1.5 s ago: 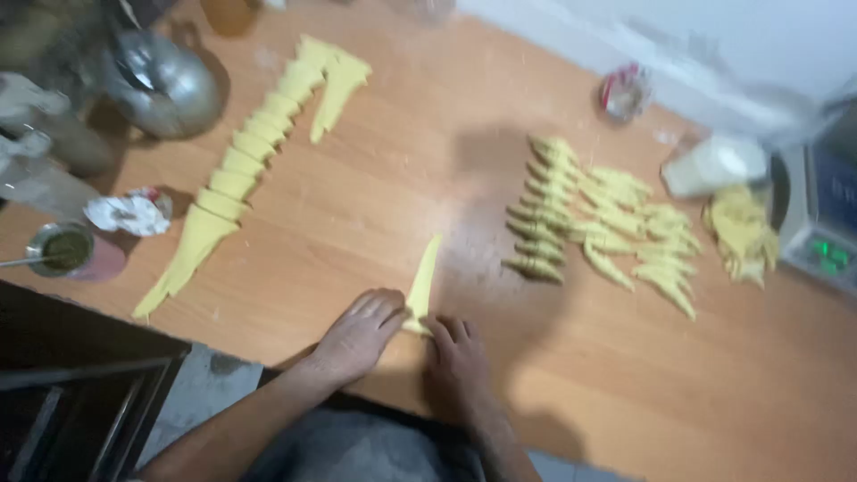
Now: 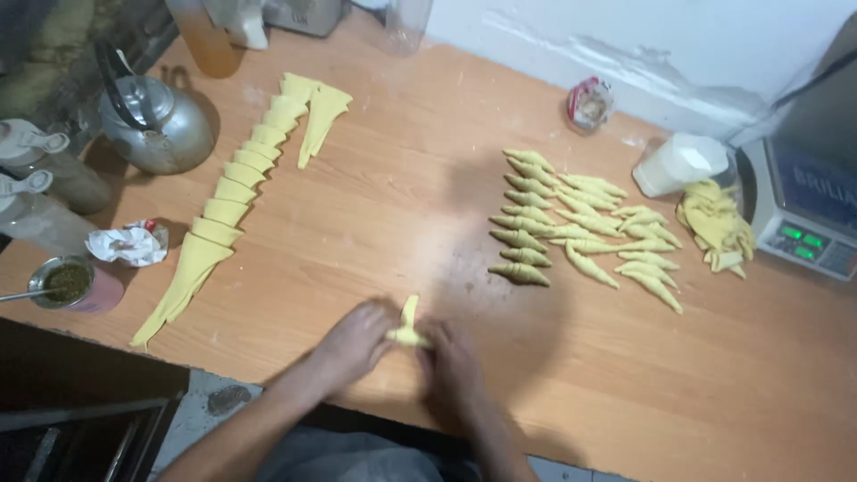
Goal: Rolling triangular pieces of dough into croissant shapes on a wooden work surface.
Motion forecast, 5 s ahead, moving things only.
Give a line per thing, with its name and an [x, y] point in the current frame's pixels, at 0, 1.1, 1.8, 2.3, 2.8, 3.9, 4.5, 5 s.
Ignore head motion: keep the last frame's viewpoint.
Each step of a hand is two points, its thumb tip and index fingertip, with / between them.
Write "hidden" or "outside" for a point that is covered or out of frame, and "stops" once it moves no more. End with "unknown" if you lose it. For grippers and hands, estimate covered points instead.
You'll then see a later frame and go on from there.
yellow croissant dough piece: [407, 333] [409, 328] [400, 347] [429, 307] [484, 276] [536, 158] stops
yellow croissant dough piece: [320, 118] [320, 118] [320, 118] [320, 118] [320, 118] [326, 103] [426, 253] [419, 324]
left hand: [394, 334]/[399, 309] [407, 348]/[407, 293] [399, 380]/[410, 350] [463, 269]/[451, 239] [449, 235]/[440, 213] [405, 192]/[400, 176] [410, 252]/[419, 236] [428, 255]/[404, 269]
right hand: [419, 348]/[418, 327] [398, 350]/[430, 308] [412, 331]/[432, 295] [460, 360]/[471, 347] [469, 259]/[466, 260] [339, 117]/[353, 113] [431, 240]/[440, 220] [442, 381]/[435, 383]

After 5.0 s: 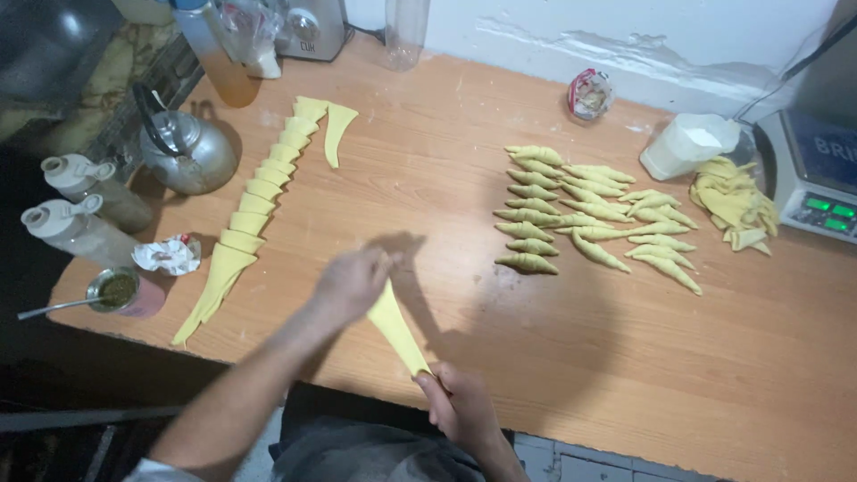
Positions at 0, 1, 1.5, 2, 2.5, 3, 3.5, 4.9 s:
yellow croissant dough piece: [394, 325] [423, 275] [421, 288] [416, 317] [418, 309] [413, 316] [420, 328] [415, 336]
left hand: [399, 259]/[380, 275] [408, 302]/[411, 296] [413, 323]/[415, 280] [396, 375]/[403, 331] [410, 334]/[413, 316] [410, 346]/[406, 294] [405, 362]/[410, 325] [403, 351]/[413, 325]
right hand: [424, 381]/[419, 384] [438, 314]/[438, 303] [416, 321]/[438, 283] [408, 376]/[424, 337] [425, 334]/[426, 318] [405, 339]/[426, 296] [413, 369]/[425, 336] [426, 351]/[432, 333]

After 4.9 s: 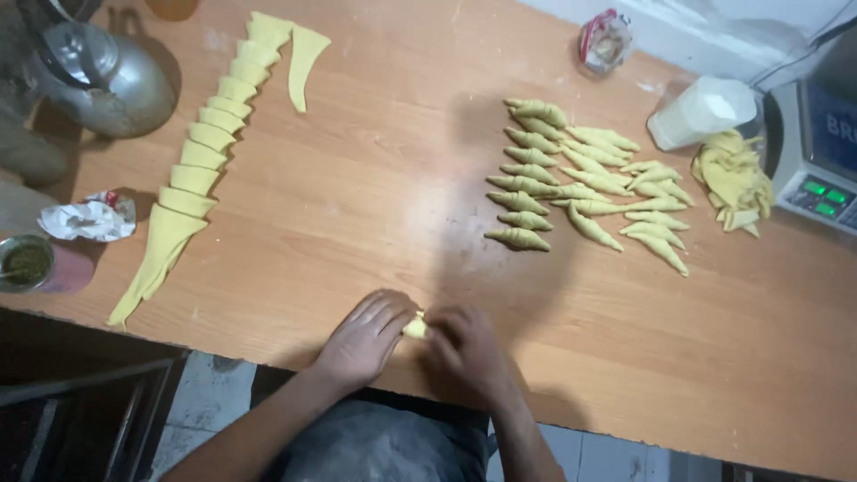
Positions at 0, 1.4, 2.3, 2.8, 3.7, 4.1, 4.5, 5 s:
yellow croissant dough piece: [415, 327] [517, 118] [524, 136] stops
yellow croissant dough piece: [304, 59] [304, 59] [287, 112] [378, 315] [427, 287] [455, 270] [409, 275] [410, 281]
left hand: [402, 344]/[414, 315] [336, 229]/[314, 201] [301, 186]/[268, 147] [391, 287]/[377, 298] [510, 452]/[489, 406] [423, 273]/[428, 258] [378, 336]/[393, 302] [397, 307]/[399, 289]
right hand: [426, 341]/[433, 321] [502, 142]/[516, 124] [307, 126]/[303, 110] [390, 306]/[371, 305] [469, 406]/[458, 379] [468, 280]/[472, 268] [423, 337]/[433, 302] [415, 306]/[417, 292]

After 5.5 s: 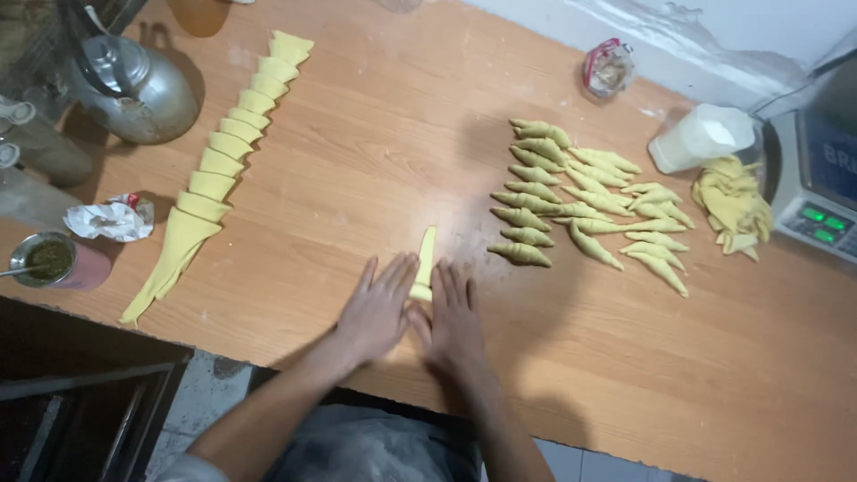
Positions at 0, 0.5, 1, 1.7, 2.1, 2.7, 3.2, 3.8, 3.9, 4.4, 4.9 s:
yellow croissant dough piece: [422, 281] [422, 315] [425, 317] [420, 311] [422, 317] [421, 335] [410, 324] [445, 280] [465, 290] [539, 159] [540, 175]
yellow croissant dough piece: [178, 248] [178, 248] [178, 248] [178, 248] [178, 248] [178, 248] [178, 248] [178, 248] [178, 248] [178, 248] [196, 230]
left hand: [412, 319]/[413, 270] [398, 345]/[411, 311] [416, 326]/[420, 298] [410, 320]/[412, 272] [407, 333]/[417, 296] [411, 327]/[418, 307] [454, 356]/[444, 306] [447, 283]/[451, 268] [463, 284]/[464, 261] [380, 300]/[385, 278] [240, 210]/[237, 176]
right hand: [410, 318]/[435, 275] [430, 349]/[432, 321] [425, 330]/[437, 303] [416, 325]/[439, 281] [420, 343]/[431, 312] [432, 334]/[435, 314] [449, 275]/[470, 277] [469, 350]/[468, 347] [473, 319]/[465, 299] [543, 154]/[551, 147] [383, 263]/[385, 242]

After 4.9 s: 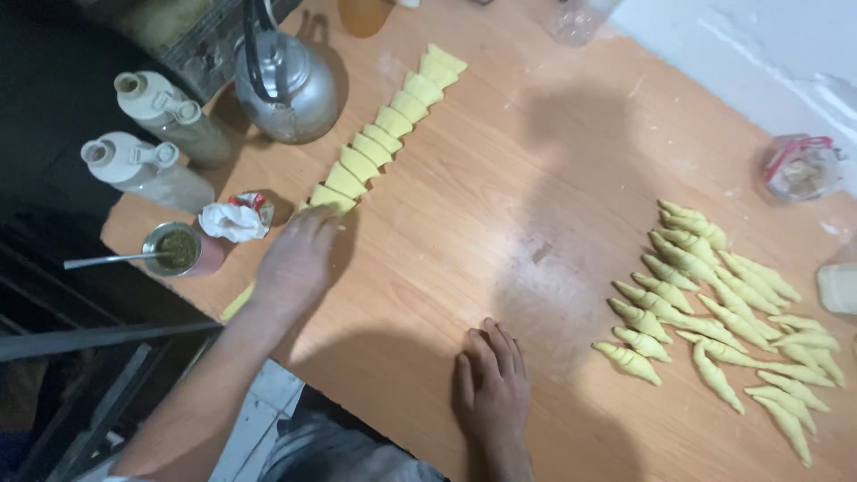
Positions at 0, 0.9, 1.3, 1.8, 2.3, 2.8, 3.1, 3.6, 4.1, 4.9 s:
yellow croissant dough piece: [284, 248] [418, 421] [449, 444] outside [546, 429] [495, 383] [492, 395] [486, 401] [472, 431] [468, 433]
left hand: [332, 251]/[338, 216] [418, 440]/[411, 423] [485, 402]/[455, 395] outside [510, 418]/[524, 410] [468, 454]/[485, 398] [476, 413]/[483, 373] [449, 460]/[468, 418] [451, 444]/[462, 419] [450, 444]/[458, 416]
right hand: [464, 356]/[472, 333] [412, 455]/[414, 439] outside outside [563, 455]/[573, 444] [462, 445]/[496, 405] [481, 424]/[496, 406] [442, 470]/[476, 430] [486, 451]/[487, 434] [477, 444]/[487, 423]

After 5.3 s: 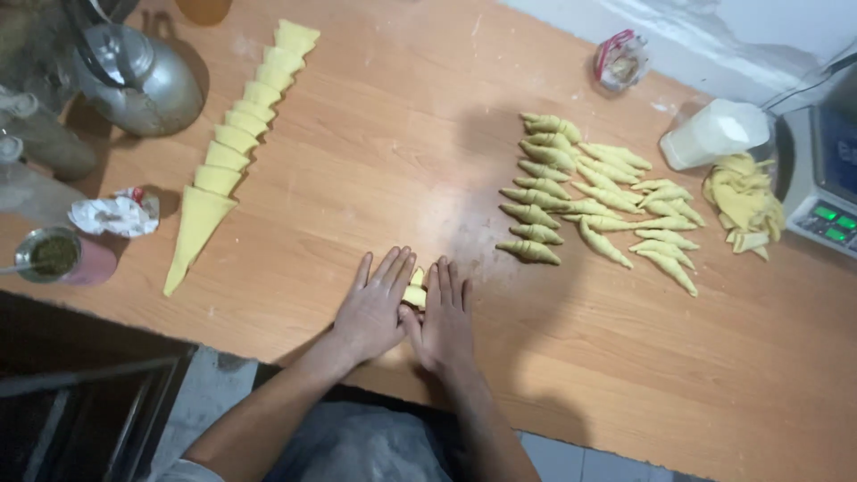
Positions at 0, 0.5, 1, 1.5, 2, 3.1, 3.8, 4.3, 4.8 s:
yellow croissant dough piece: [415, 293] [409, 317] [411, 317] [402, 316] [493, 116] stops
yellow croissant dough piece: [197, 226] [197, 226] [197, 226] [197, 226] [197, 226] [222, 211] [261, 277] [376, 357] hidden
left hand: [409, 311]/[408, 256] [393, 360]/[399, 321] [400, 329]/[405, 302] [429, 366]/[430, 314] [418, 191]/[424, 171] [218, 181]/[213, 166] [246, 288]/[258, 266] [389, 305]/[361, 330] [496, 426]/[470, 400]
right hand: [403, 314]/[436, 272] [403, 361]/[417, 324] [408, 336]/[417, 308] [426, 282]/[453, 266] [432, 299]/[452, 270] [387, 267]/[387, 241] [353, 342]/[361, 306] [379, 389]/[386, 386] [445, 424]/[449, 393]

